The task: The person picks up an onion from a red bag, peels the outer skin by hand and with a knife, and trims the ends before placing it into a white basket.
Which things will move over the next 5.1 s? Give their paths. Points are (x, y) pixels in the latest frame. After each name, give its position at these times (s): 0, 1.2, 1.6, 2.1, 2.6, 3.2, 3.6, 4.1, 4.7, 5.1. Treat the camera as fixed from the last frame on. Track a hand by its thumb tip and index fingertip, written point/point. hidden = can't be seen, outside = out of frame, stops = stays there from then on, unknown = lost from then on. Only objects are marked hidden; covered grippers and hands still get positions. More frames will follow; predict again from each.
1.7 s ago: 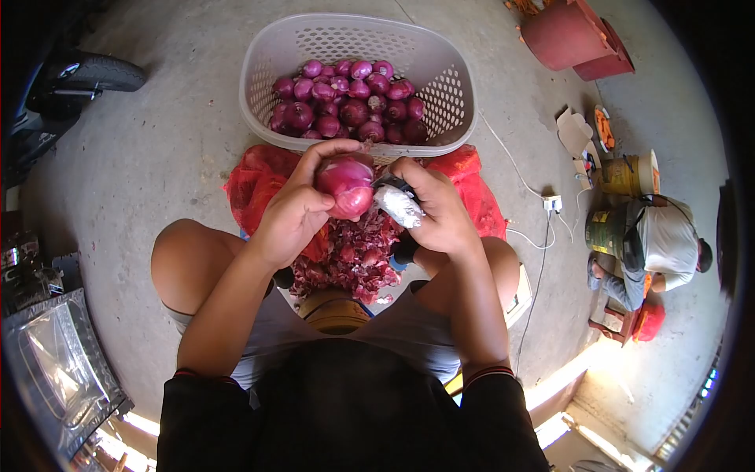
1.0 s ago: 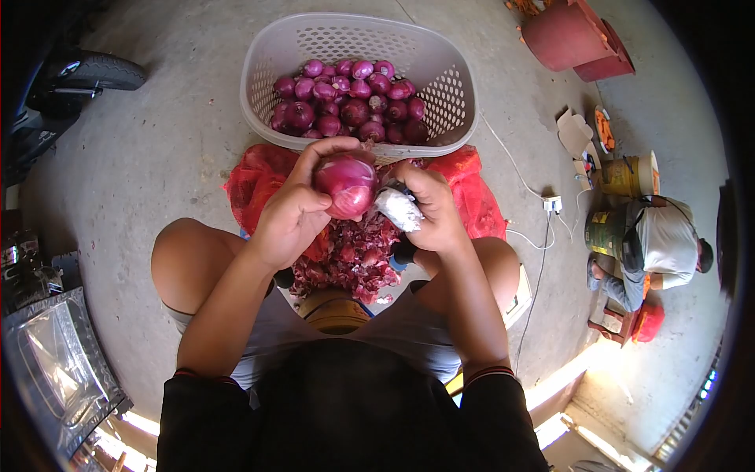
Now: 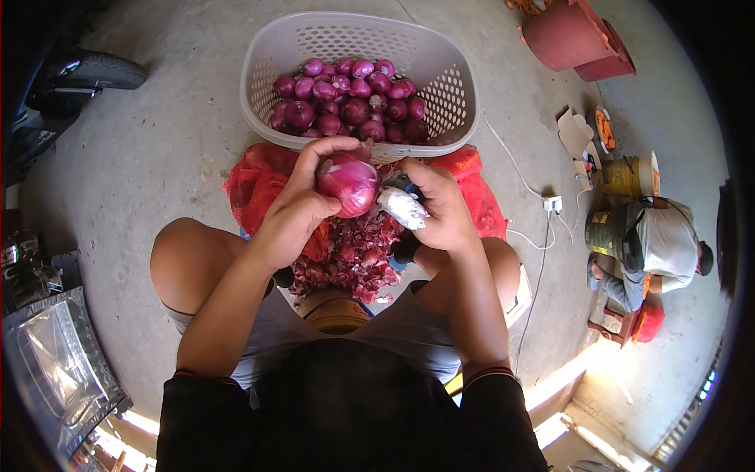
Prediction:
large red onion: (348, 185) (350, 182) (350, 181) (352, 183) (355, 183) (343, 172) stops
left hand: (331, 204)/(351, 141) (347, 198)/(354, 139) (349, 199)/(358, 140) (352, 202)/(357, 140) (347, 187)/(361, 140) (342, 180)/(343, 133) (355, 187)/(350, 137) stops

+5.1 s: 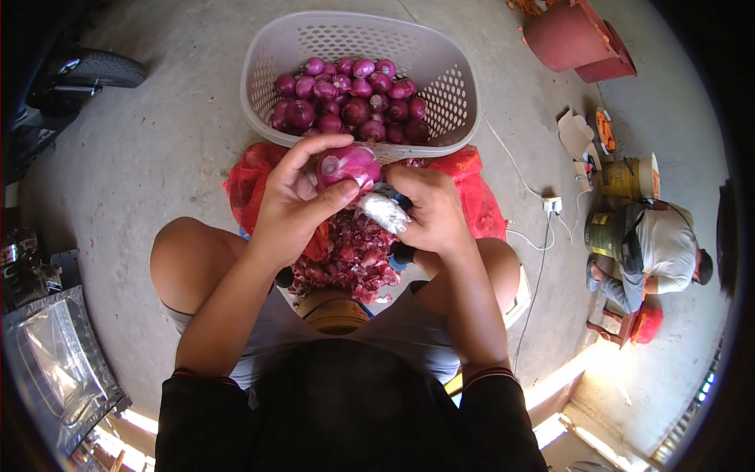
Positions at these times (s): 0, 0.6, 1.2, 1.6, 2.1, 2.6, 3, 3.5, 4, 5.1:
large red onion: (349, 172) (342, 168) (342, 169) (336, 166) (325, 163) (314, 163) (308, 154) (316, 158) (328, 164) (332, 169)
small blue-handled knife: (389, 192) (394, 178) (377, 190) (366, 190) (372, 196) (389, 169) (382, 174) (377, 198) (359, 200) (375, 196)
left hand: (356, 186)/(347, 136) (339, 175)/(340, 129) (347, 178)/(341, 136) (339, 167)/(332, 132) (316, 150)/(315, 131) (289, 138)/(318, 138) (270, 134)/(321, 133) (277, 130)/(335, 141) (291, 134)/(350, 142) (294, 136)/(351, 150)
right hand: (381, 215)/(384, 190) (373, 206)/(390, 170) (372, 211)/(375, 181) (363, 208)/(373, 187) (369, 219)/(371, 191) (394, 195)/(387, 153) (387, 204)/(381, 158) (366, 221)/(381, 168) (355, 221)/(365, 167) (368, 217)/(367, 171)

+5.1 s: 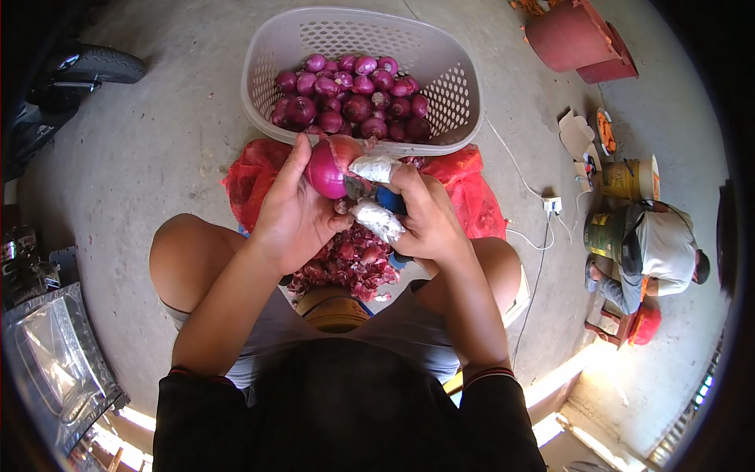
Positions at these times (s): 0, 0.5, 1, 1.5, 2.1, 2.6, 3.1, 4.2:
left hand: (297, 133)/(354, 148) (300, 134)/(354, 147) (298, 134)/(357, 148) (302, 135)/(359, 148) (304, 138)/(360, 156) (303, 135)/(357, 147) (306, 138)/(355, 151) (312, 141)/(350, 150)

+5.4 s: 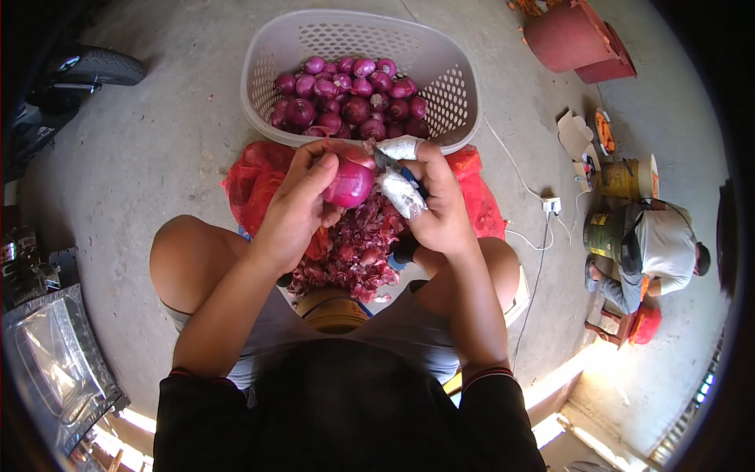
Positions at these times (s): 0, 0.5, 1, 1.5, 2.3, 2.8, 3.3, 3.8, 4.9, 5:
small blue-handled knife: (400, 172) (389, 200) (394, 185) (404, 195) (396, 173) (391, 194) (392, 192) (402, 193) (393, 196) (393, 195)
left hand: (327, 150)/(342, 145) (338, 160)/(340, 145) (336, 167)/(345, 143) (339, 170)/(338, 135) (348, 177)/(336, 140) (363, 197)/(345, 147) (359, 198)/(346, 147) (364, 204)/(344, 141) (365, 210)/(347, 158) (366, 211)/(348, 156)
right hand: (383, 189)/(392, 148) (378, 219)/(387, 153) (390, 209)/(389, 167) (392, 207)/(402, 146) (378, 193)/(388, 150) (390, 218)/(385, 162) (390, 211)/(384, 163) (390, 209)/(394, 152) (388, 215)/(380, 167) (387, 213)/(379, 169)

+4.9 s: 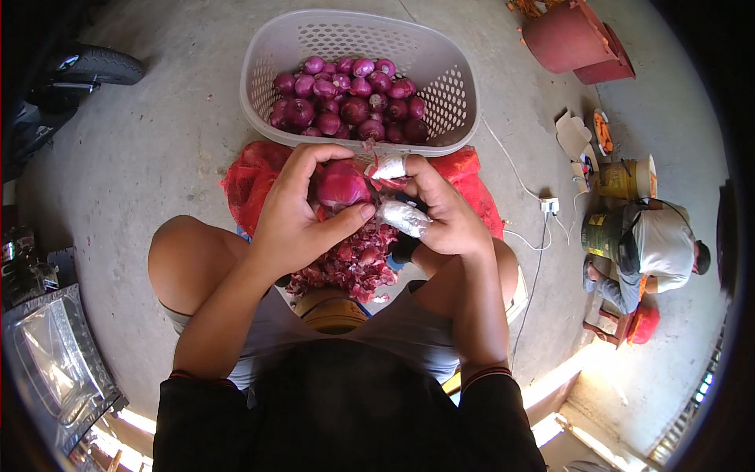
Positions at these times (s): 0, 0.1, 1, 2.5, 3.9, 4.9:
large red onion: (343, 185) (343, 185) (337, 171) (339, 176) (341, 180) (343, 185)
small blue-handled knife: (393, 196) (393, 195) (409, 188) (391, 197) (425, 175) (397, 203)
left hand: (366, 210)/(347, 158) (367, 211)/(349, 156) (330, 173)/(329, 132) (309, 148)/(350, 144) (307, 150)/(355, 153) (349, 181)/(356, 149)
right hand: (388, 214)/(380, 167) (387, 213)/(379, 169) (393, 205)/(406, 146) (369, 218)/(382, 166) (401, 196)/(420, 151) (385, 219)/(387, 169)

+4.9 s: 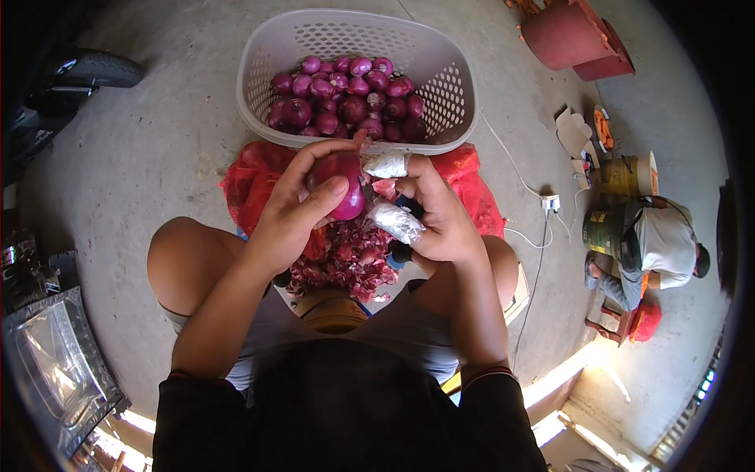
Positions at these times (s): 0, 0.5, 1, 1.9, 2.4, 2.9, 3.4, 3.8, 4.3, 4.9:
small blue-handled knife: (393, 202) (407, 183) (389, 199) (399, 197) (391, 199) (398, 192) (390, 202) (389, 196) (399, 179) (389, 197)
left hand: (343, 181)/(351, 148) (347, 193)/(357, 146) (336, 177)/(345, 139) (334, 178)/(345, 136) (335, 177)/(346, 141) (334, 177)/(348, 139) (329, 175)/(343, 134) (331, 177)/(345, 140) (328, 187)/(344, 136) (329, 178)/(348, 138)
right hand: (381, 218)/(382, 168) (391, 201)/(393, 155) (376, 220)/(384, 167) (379, 218)/(386, 163) (377, 219)/(377, 168) (377, 208)/(381, 160) (367, 227)/(384, 160) (370, 219)/(382, 165) (382, 199)/(392, 150) (368, 220)/(387, 161)

